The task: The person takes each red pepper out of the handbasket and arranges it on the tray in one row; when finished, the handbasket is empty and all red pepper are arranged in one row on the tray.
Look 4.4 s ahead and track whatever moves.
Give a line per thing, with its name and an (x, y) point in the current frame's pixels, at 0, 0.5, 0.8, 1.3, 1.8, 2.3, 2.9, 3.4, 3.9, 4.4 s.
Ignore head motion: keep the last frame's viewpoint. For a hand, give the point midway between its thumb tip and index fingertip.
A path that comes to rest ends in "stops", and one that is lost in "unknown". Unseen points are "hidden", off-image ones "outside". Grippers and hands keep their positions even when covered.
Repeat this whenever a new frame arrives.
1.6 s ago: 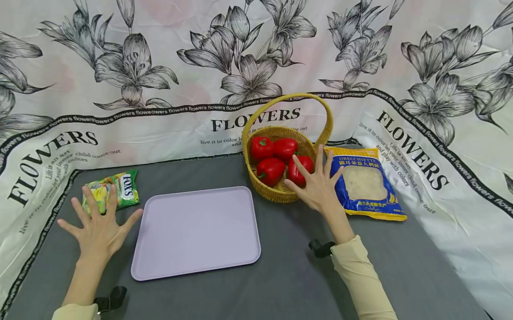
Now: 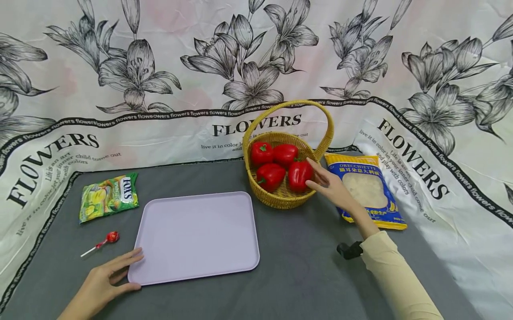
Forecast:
red bell pepper: (262, 152) (262, 152) (262, 152) (262, 152) (262, 152) (260, 154) (262, 152) (268, 152) (273, 154) (270, 161)
right hand: (310, 170) (295, 154) (287, 150) (282, 151) (275, 148) (268, 150) (270, 149) (275, 147) (280, 147) (279, 155)

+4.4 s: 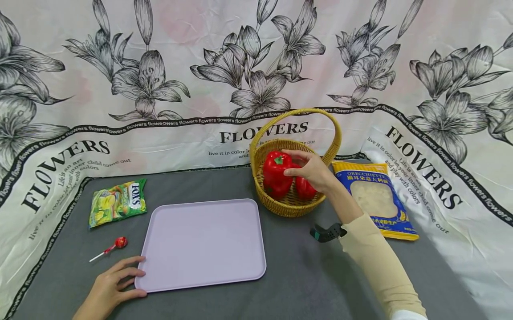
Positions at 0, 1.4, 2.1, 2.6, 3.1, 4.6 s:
red bell pepper: (277, 168) (206, 203) (174, 207) (162, 206) (156, 207) (156, 207)
right hand: (286, 161) (215, 195) (184, 198) (171, 198) (166, 198) (266, 187)

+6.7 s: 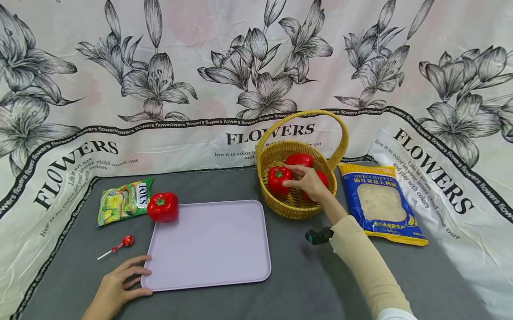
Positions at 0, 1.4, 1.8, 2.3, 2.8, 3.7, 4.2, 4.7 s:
red bell pepper: (280, 181) (272, 183) (249, 194) (228, 198) (211, 201) (192, 204) stops
right hand: (287, 173) (281, 175) (258, 184) (237, 191) (219, 193) (200, 195) stops

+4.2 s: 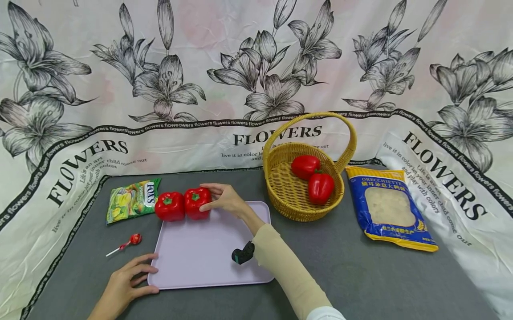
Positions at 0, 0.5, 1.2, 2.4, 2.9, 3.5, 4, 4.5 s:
red bell pepper: (321, 188) (321, 188) (321, 188) (321, 188) (321, 188) (321, 188) (321, 192) (315, 199)
right hand: (206, 196) (205, 198) (215, 194) (327, 177) (328, 169) (324, 162) (322, 168) (313, 185)

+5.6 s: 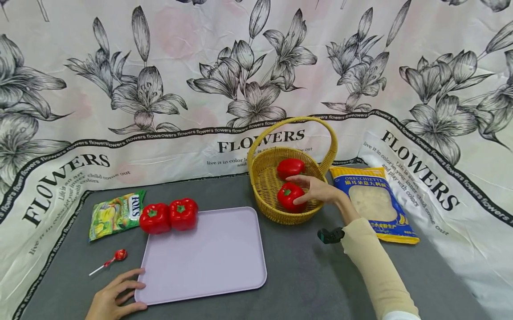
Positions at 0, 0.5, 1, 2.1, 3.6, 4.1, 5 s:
red bell pepper: (292, 197) (290, 190) (291, 188) (261, 198) (215, 210) (212, 210) (210, 211)
right hand: (294, 190) (294, 182) (297, 181) (266, 191) (220, 203) stops

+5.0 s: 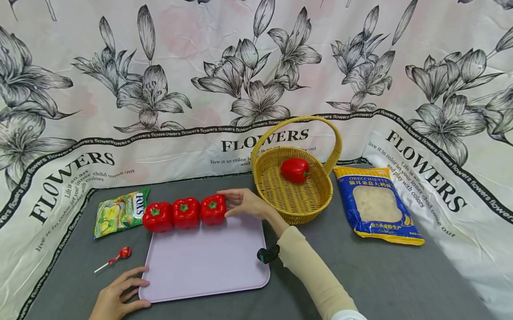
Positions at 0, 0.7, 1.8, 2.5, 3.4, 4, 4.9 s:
red bell pepper: (295, 171) (295, 171) (294, 170) (282, 167) (272, 174) stops
right hand: (226, 204) (239, 198) (307, 167) (293, 163) (289, 173) (279, 175) (277, 172)

